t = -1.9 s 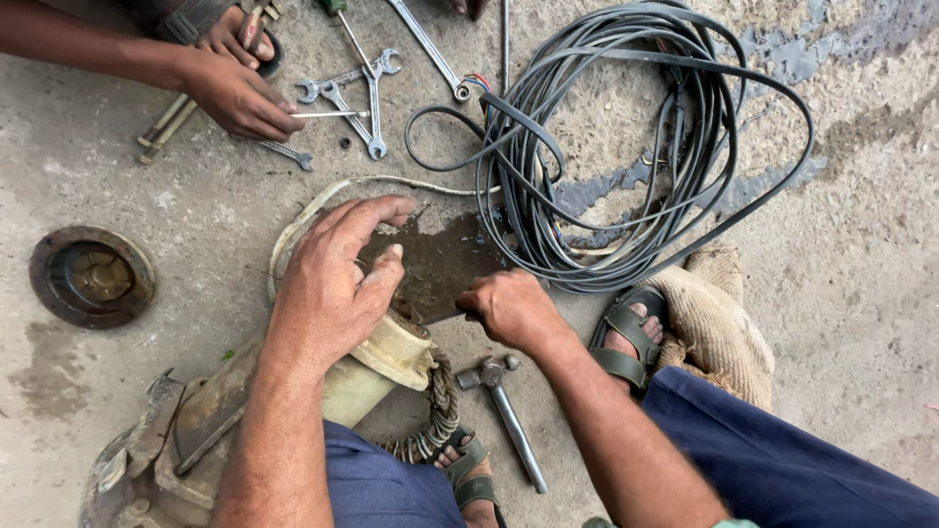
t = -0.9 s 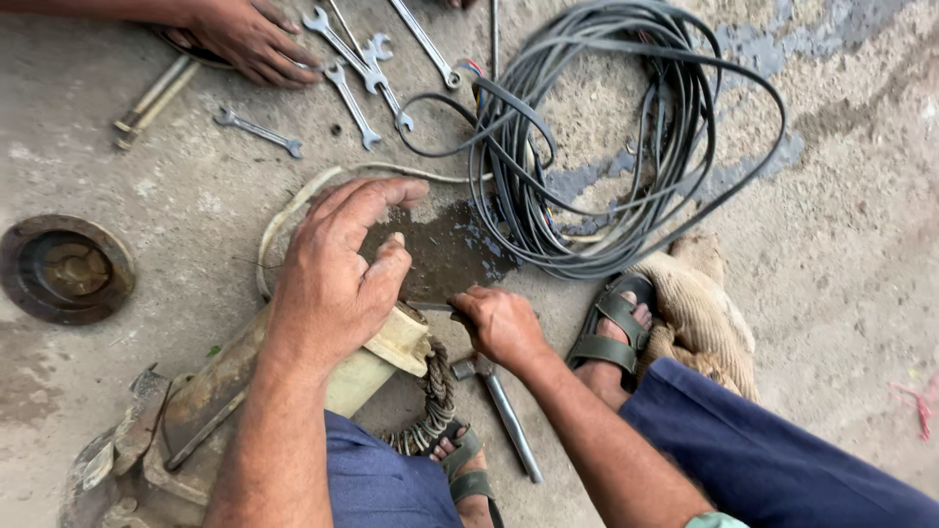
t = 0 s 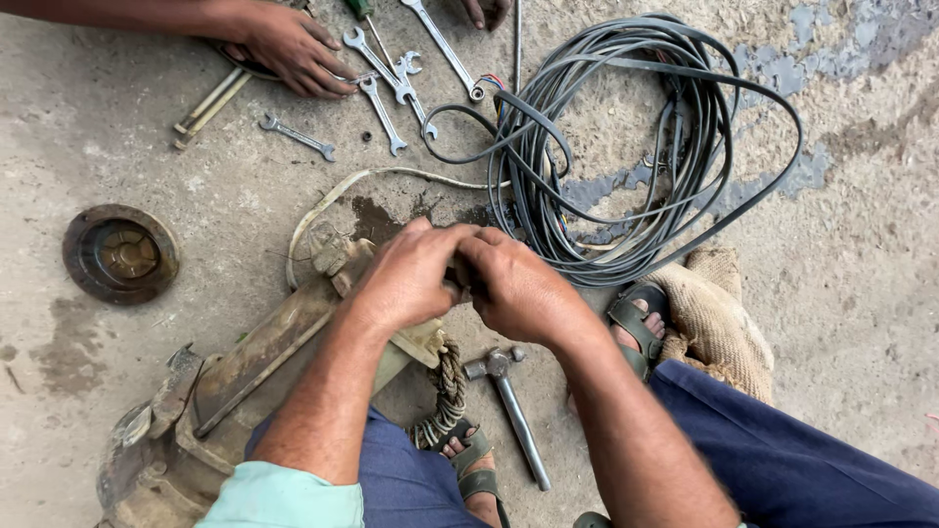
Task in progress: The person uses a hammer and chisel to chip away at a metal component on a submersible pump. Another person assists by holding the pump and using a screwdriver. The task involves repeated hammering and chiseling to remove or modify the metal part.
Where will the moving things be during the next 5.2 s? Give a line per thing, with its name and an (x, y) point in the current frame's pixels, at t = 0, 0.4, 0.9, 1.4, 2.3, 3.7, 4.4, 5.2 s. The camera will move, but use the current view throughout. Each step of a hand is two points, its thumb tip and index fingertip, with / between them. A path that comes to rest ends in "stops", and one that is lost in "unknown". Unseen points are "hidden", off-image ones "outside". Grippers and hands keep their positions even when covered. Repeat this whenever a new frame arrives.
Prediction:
ball-peen hammer with steel handle: (511, 403) (511, 403) (495, 391) (503, 371) (580, 383) (639, 379) (599, 411) outside
dark steel chisel: (461, 273) (387, 175) (380, 223) (433, 253) (467, 272) (460, 256) (448, 258) (457, 262)
left hand: (440, 299)/(469, 236) (412, 209)/(406, 197) (402, 239)/(393, 227) (449, 279)/(450, 250) (468, 304)/(472, 271) (460, 273)/(457, 259) (460, 282)/(462, 247) (462, 286)/(469, 256)
right hand: (475, 286)/(460, 250) (496, 353)/(525, 348) (491, 410)/(506, 399) (500, 391)/(507, 380) (554, 399)/(569, 385) (592, 376)/(606, 364) (572, 402)/(591, 371) (693, 449)/(725, 452)

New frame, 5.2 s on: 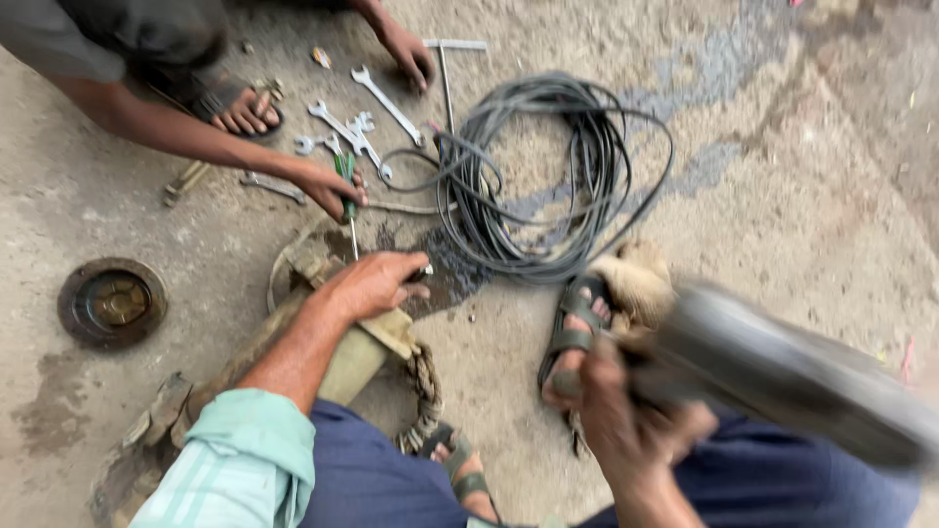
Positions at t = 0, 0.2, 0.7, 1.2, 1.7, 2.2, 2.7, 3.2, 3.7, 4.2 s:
ball-peen hammer with steel handle: (704, 374) (516, 307) (527, 302) (784, 397) (550, 296) (542, 303) (485, 295) (580, 275) (548, 281) (653, 238)
dark steel chisel: (417, 274) (423, 278) (429, 279) (433, 279) (407, 244) (409, 265) (413, 269) (408, 251) (417, 260) (428, 261)
left hand: (423, 295)/(426, 268) (422, 298)/(436, 274) (427, 295)/(430, 276) (439, 297)/(431, 276) (428, 269)/(420, 232) (418, 284)/(415, 258) (419, 285)/(437, 260) (414, 268)/(415, 249) (422, 280)/(421, 253) (435, 279)/(438, 253)
right hand: (596, 341)/(618, 336) (515, 334)/(518, 324) (522, 329)/(528, 325) (661, 349)/(678, 339) (535, 326)/(554, 332) (526, 325)/(548, 319) (488, 316)/(508, 303) (549, 304)/(570, 304) (531, 314)/(548, 307) (615, 293)/(623, 286)

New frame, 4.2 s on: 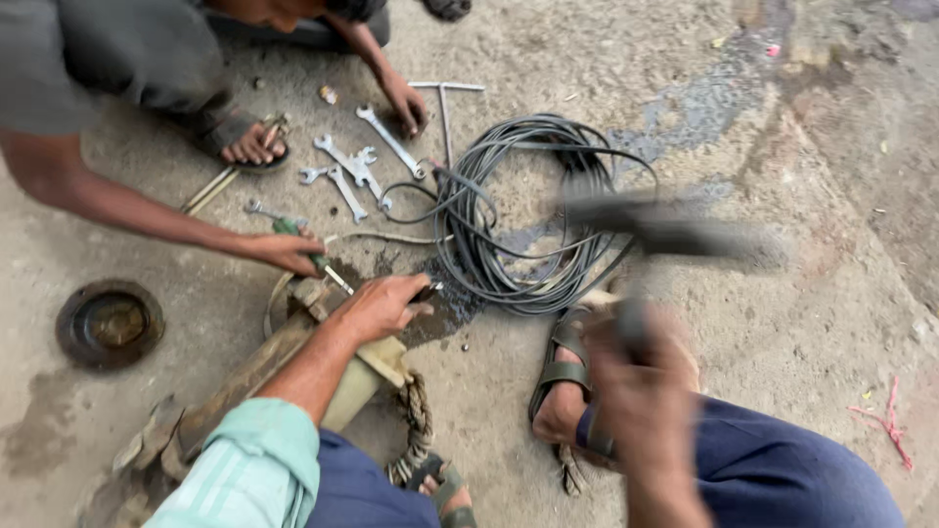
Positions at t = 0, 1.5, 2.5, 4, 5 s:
ball-peen hammer with steel handle: (641, 279) (537, 332) (805, 393) (535, 322) (635, 309)
left hand: (432, 310)/(435, 284) (461, 323)/(436, 323) (462, 322)/(458, 320) (458, 311)/(436, 317) (461, 304)/(452, 303)
right hand: (606, 330)/(613, 324) (520, 360)/(539, 363) (717, 334)/(702, 358) (515, 337)/(532, 334) (589, 328)/(608, 335)

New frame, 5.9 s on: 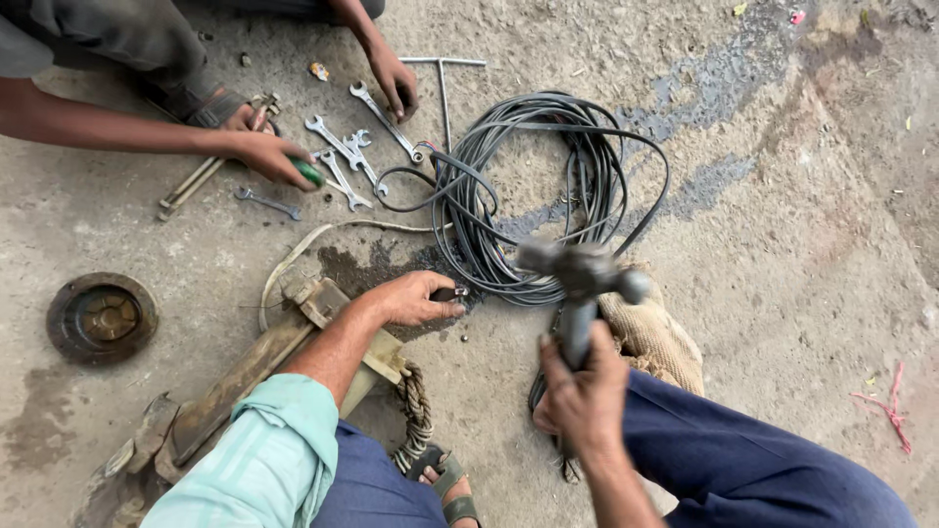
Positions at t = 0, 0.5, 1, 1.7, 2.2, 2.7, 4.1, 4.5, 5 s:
ball-peen hammer with steel handle: (578, 311) (786, 333) (697, 313) (525, 346) (524, 341) (533, 354) (557, 333) (509, 365) (476, 329)
dark steel chisel: (446, 295) (454, 298) (449, 290) (445, 292) (451, 298) (455, 312) (431, 278) (399, 227) (310, 206)
left hand: (471, 310)/(458, 308) (474, 319)/(466, 304) (475, 313)/(475, 303) (469, 316)/(466, 312) (465, 320)/(456, 316) (467, 328)/(465, 317) (465, 295)/(466, 261) (421, 230)/(410, 235) (341, 180)/(334, 201)
right hand: (545, 341)/(561, 345) (677, 326)/(688, 334) (620, 329)/(634, 333) (505, 373)/(524, 376) (514, 377)/(526, 369) (526, 336)/(546, 325) (524, 358)/(536, 354) (490, 369)/(500, 376) (371, 294)/(396, 309)

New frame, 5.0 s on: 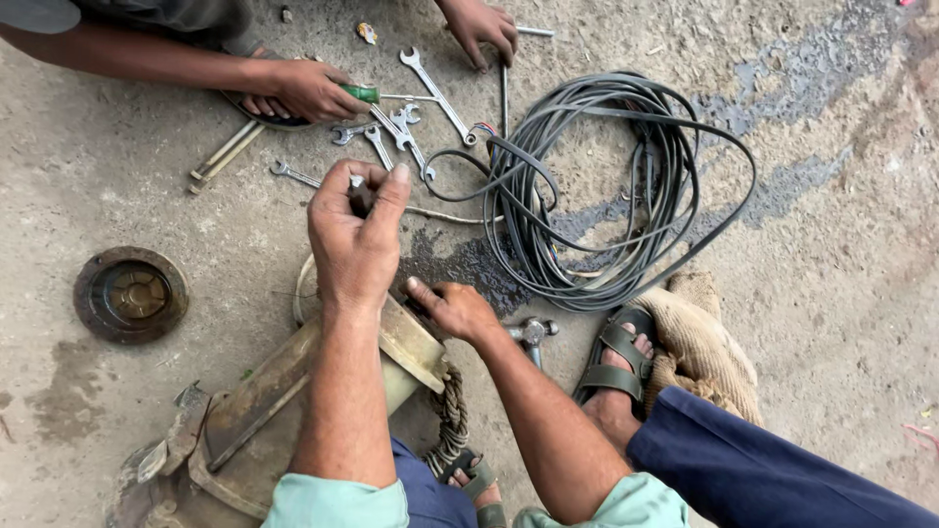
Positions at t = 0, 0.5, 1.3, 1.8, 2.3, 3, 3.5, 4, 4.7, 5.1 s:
ball-peen hammer with steel handle: (533, 349) (533, 349) (533, 349) (533, 349) (533, 349) (533, 349) (533, 349) (537, 376) (539, 334) (533, 194)
dark steel chisel: (361, 197) (363, 202) (370, 202) (366, 200) (377, 201) (397, 195) (425, 199) (406, 266) (411, 262) (412, 253)
left hand: (398, 169)/(388, 192) (405, 171)/(395, 191) (415, 175)/(403, 195) (410, 174)/(400, 194) (420, 177)/(407, 197) (433, 182)/(423, 202) (446, 194)/(443, 220) (421, 240)/(423, 251) (422, 251)/(418, 245) (429, 256)/(421, 243)
right hand: (408, 284)/(431, 299) (405, 285)/(423, 285) (388, 277)/(415, 285) (402, 288)/(406, 281) (386, 286)/(394, 284) (397, 290)/(411, 289) (479, 289)/(476, 289) (519, 387)/(545, 372) (522, 350)/(536, 341) (531, 203)/(541, 203)

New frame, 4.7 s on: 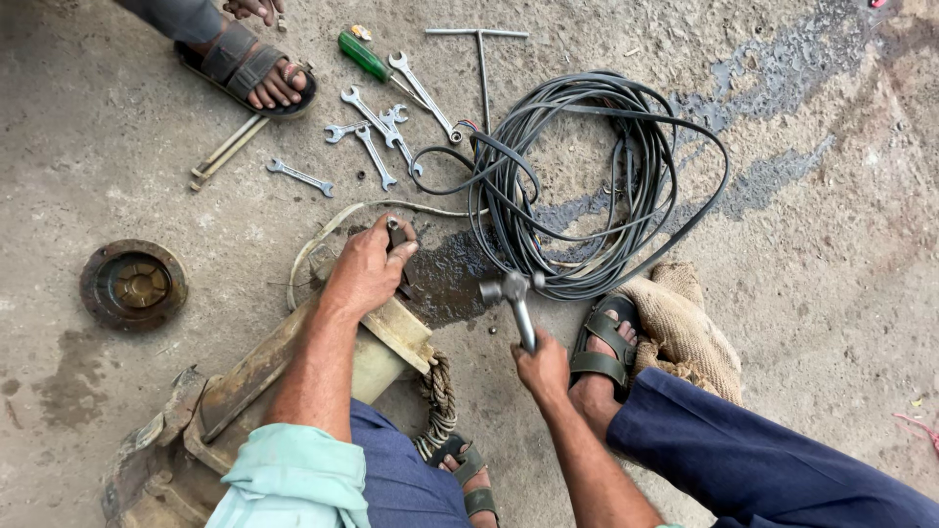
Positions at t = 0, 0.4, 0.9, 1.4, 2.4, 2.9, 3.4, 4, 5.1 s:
ball-peen hammer with steel handle: (522, 320) (484, 161) (465, 80) (501, 178) (571, 209) (581, 290) (533, 226) (598, 237) (795, 74)
dark steel chisel: (399, 252) (400, 244) (400, 249) (409, 255) (404, 245) (408, 255) (420, 252) (404, 243) (423, 249)
left hand: (410, 242)/(407, 237) (416, 247)/(409, 235) (418, 252)/(416, 243) (423, 257)/(420, 246) (428, 245)/(416, 222) (422, 254)/(416, 244) (430, 255)/(421, 239) (430, 245)/(417, 224) (432, 253)/(424, 240)
right hand: (512, 342)/(525, 334) (508, 190)/(517, 189) (499, 132)/(517, 121) (504, 204)/(519, 193) (580, 244)/(587, 236) (546, 286)/(556, 276) (559, 195)/(556, 186) (595, 242)/(609, 229) outside

